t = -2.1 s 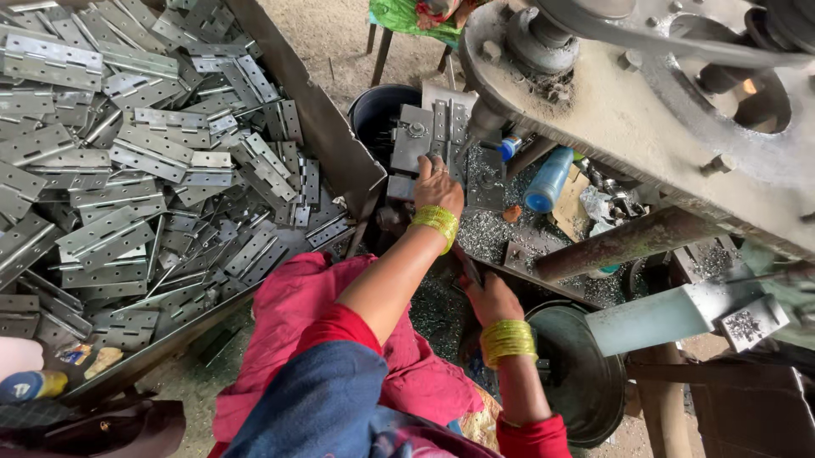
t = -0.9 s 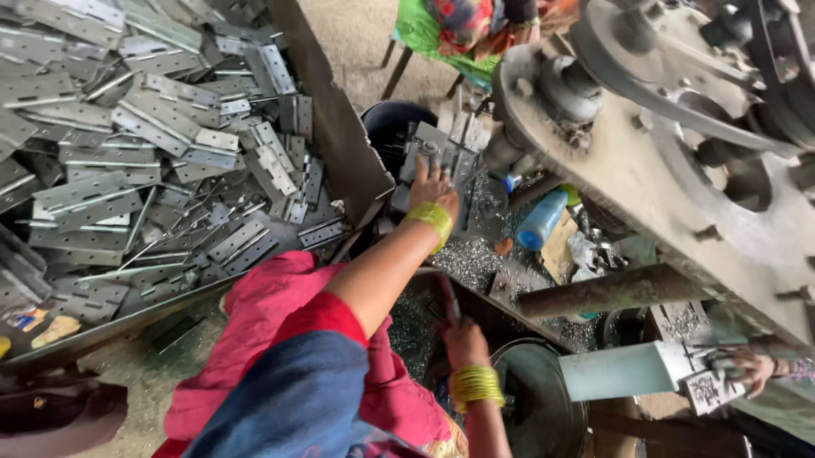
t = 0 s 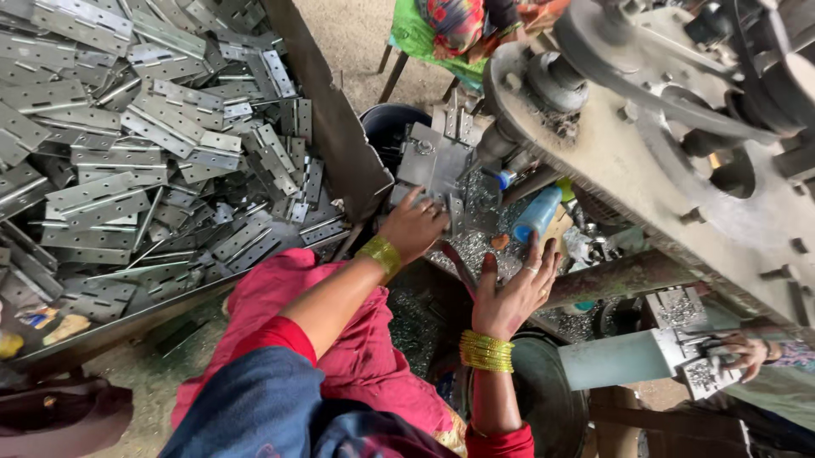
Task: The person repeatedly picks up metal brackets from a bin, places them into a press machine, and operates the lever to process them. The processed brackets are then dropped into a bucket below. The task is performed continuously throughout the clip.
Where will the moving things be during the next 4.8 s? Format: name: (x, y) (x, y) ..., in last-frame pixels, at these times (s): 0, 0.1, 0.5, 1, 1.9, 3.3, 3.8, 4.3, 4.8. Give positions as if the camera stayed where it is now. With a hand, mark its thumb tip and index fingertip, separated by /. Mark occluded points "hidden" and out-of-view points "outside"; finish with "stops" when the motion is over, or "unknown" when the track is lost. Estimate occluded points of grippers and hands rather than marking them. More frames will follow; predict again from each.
metal press lever: (458, 265) (458, 265) (458, 265) (459, 273) (449, 293) (444, 297) (449, 241) (471, 267) (471, 267)
steel hinge bracket: (439, 207) (465, 182) (440, 202) (443, 197) (445, 180) (442, 156) hidden hidden hidden
steel hinge bracket: hidden hidden hidden hidden hidden hidden hidden (266, 221) (286, 236)
left hand: (438, 232)/(446, 222) (470, 197)/(485, 182) (436, 234)/(433, 224) (445, 220)/(437, 208) (445, 216)/(432, 220) (447, 192)/(446, 174) (281, 193)/(279, 170) (286, 223)/(283, 230) (280, 240)/(283, 240)
right hand: (487, 257)/(535, 234) (491, 255)/(539, 234) (482, 261)/(517, 245) (461, 279)/(482, 265) (445, 316)/(462, 317) (437, 321)/(452, 324) (474, 254)/(491, 253) (401, 450)/(383, 424) outside

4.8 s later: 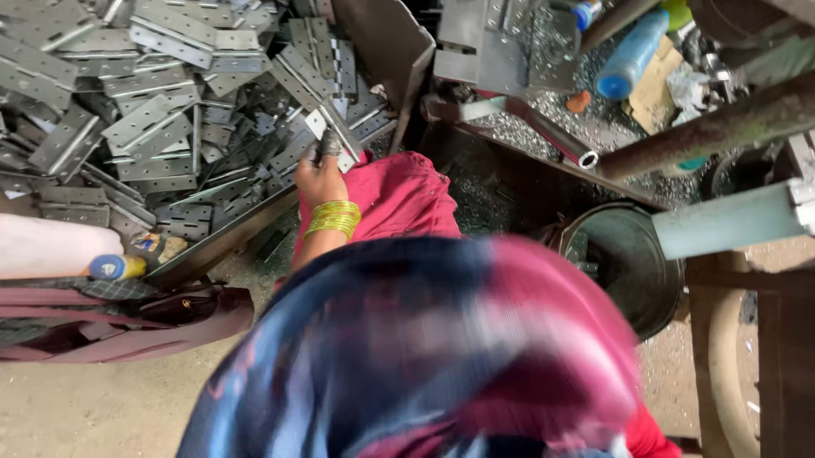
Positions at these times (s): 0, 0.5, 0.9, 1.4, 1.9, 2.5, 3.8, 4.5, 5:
metal press lever: (541, 125) (541, 125) (541, 125) (541, 125) (515, 109) (515, 133) (506, 179) (522, 163) (520, 155)
steel hinge bracket: (334, 135) (330, 143) (330, 143) (319, 147) (465, 78) (500, 2) outside outside (507, 19)
left hand: (329, 139)/(332, 140) (327, 150)/(330, 148) (327, 148)/(330, 150) (319, 149)/(321, 150) (466, 83)/(452, 75) (500, 69)/(490, 68) (500, 79)/(492, 67) (506, 45)/(499, 31) (492, 74)/(491, 46)
right hand: (596, 391)/(554, 365) outside outside/(532, 456) outside/(446, 446) (537, 139)/(539, 130) (516, 170)/(534, 146) (512, 199)/(518, 204) (518, 189)/(532, 193) (530, 177)/(549, 168)

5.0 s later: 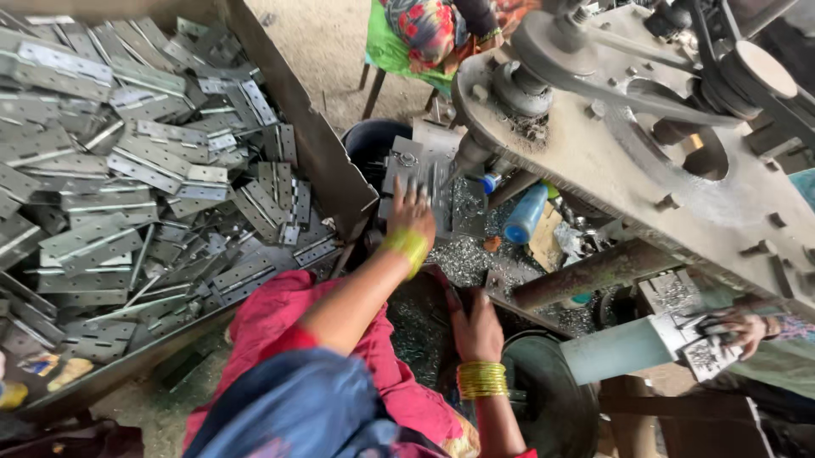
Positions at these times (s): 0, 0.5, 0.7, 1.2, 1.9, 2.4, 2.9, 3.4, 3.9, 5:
metal press lever: (447, 288) (451, 271) (454, 279) (456, 289) (440, 308) (436, 305) (440, 301) (445, 295) (438, 298) (442, 251)
steel hinge bracket: (434, 186) (421, 214) (428, 216) (434, 207) (427, 194) (427, 196) (429, 178) (420, 174) (431, 169) hidden
left hand: (423, 222)/(423, 202) (424, 229)/(429, 221) (427, 232)/(434, 226) (449, 227)/(442, 230) (435, 224)/(433, 217) (424, 232)/(420, 228) (426, 214)/(422, 208) (420, 204)/(418, 183) (435, 238)/(424, 199) (278, 231)/(280, 228)
right hand: (457, 307)/(472, 300) (474, 267)/(480, 266) (475, 273)/(480, 269) (473, 276)/(480, 274) (438, 329)/(452, 329) (432, 328)/(445, 328) (442, 327)/(454, 324) (439, 320)/(453, 321) (439, 322)/(452, 322) (472, 257)/(479, 259)

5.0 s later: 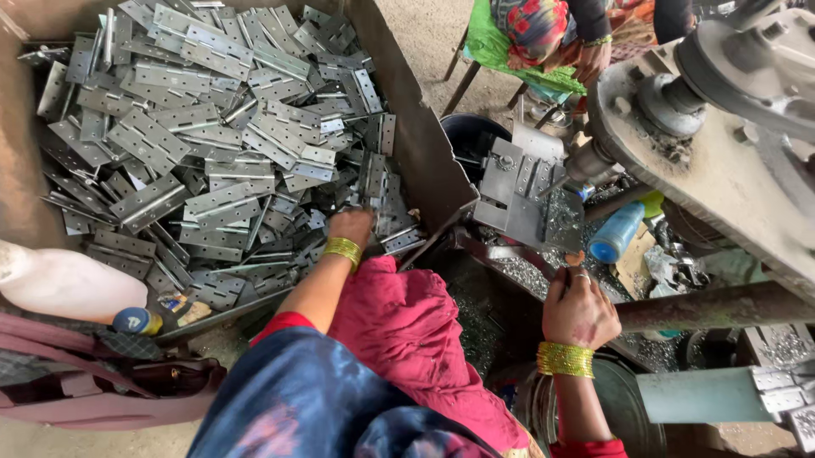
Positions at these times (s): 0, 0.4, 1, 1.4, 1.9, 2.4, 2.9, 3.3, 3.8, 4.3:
metal press lever: (535, 261) (531, 286) (541, 305) (533, 285) (512, 309) (509, 310) (516, 302) (513, 306) (512, 305) (530, 286)
steel hinge bracket: (367, 211) (393, 238) (519, 220) (527, 177) (529, 172) (528, 172) (534, 160) (534, 150) (529, 158) (563, 172)
left hand: (364, 214)/(366, 211) (393, 223)/(389, 231) (530, 250)/(523, 246) (519, 224)/(510, 224) (517, 231)/(507, 230) (518, 230)/(508, 229) (522, 211)/(512, 203) (523, 207)/(516, 193) (523, 206)/(519, 188) (560, 206)/(556, 196)
right hand: (563, 270)/(570, 274) (537, 313)/(546, 312) (537, 316)/(553, 301) (527, 313)/(549, 303) (506, 326)/(522, 334) (504, 330)/(517, 335) (511, 326)/(521, 331) (508, 328)/(519, 335) (509, 328)/(523, 336) (541, 291)/(545, 289)

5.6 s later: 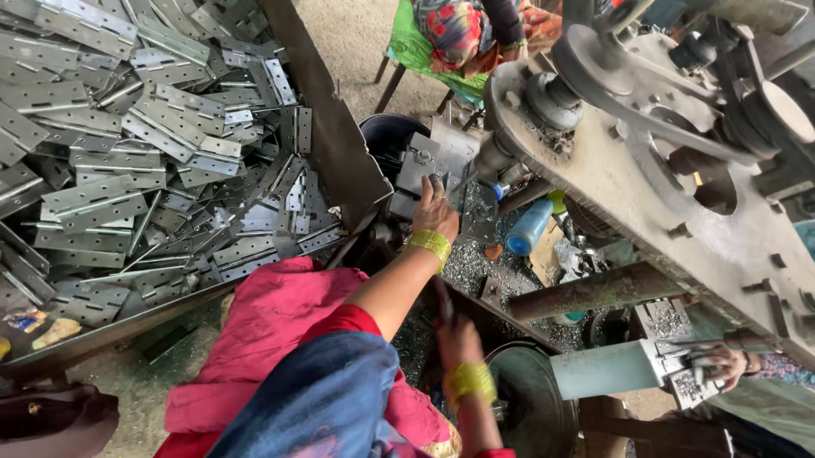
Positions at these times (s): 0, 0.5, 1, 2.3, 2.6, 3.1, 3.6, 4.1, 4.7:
metal press lever: (443, 300) (435, 308) (438, 309) (451, 265) (447, 275) (451, 279) (438, 303) (438, 303) (446, 295)
steel hinge bracket: (439, 186) (439, 175) (439, 164) hidden hidden hidden hidden hidden hidden
steel hinge bracket: hidden hidden hidden (267, 239) (383, 234) (432, 215) (437, 185) (442, 174) (452, 153)
left hand: (443, 219)/(433, 220) (438, 209)/(438, 198) (446, 202)/(442, 188) (249, 225)/(251, 224) (364, 229)/(375, 208) (435, 243)/(425, 244) (446, 231)/(434, 227) (441, 227)/(428, 227) (441, 206)/(438, 192)
right hand: (439, 320)/(453, 321) (433, 328)/(445, 333) (431, 330)/(443, 335) (480, 264)/(487, 260) (468, 282)/(473, 280) (453, 282)/(462, 281) (434, 320)/(448, 323) (436, 323)/(446, 327) (441, 319)/(452, 320)

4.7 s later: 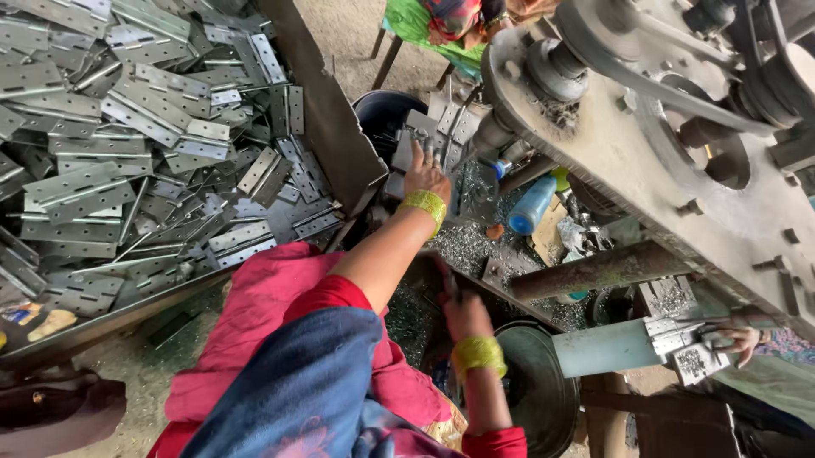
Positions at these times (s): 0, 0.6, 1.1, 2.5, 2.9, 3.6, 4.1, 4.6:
metal press lever: (447, 276) (434, 292) (454, 260) (447, 277) (455, 270) (435, 290) (437, 290) (442, 291)
steel hinge bracket: (451, 130) (448, 121) (432, 209) (444, 180) (446, 180) (440, 169) (437, 155) (438, 144)
left hand: (440, 185)/(438, 171) (440, 179)/(439, 167) (430, 230)/(443, 212) (443, 213)/(431, 209) (446, 220)/(433, 221) (446, 197)/(436, 197) (441, 186)/(437, 181) (447, 181)/(444, 181)
right hand: (443, 300)/(454, 300) (421, 314)/(434, 321) (475, 252)/(523, 232) (445, 297)/(457, 301) (454, 290)/(466, 286) (434, 306)/(448, 307) (434, 311)/(446, 320) (432, 312)/(445, 319)

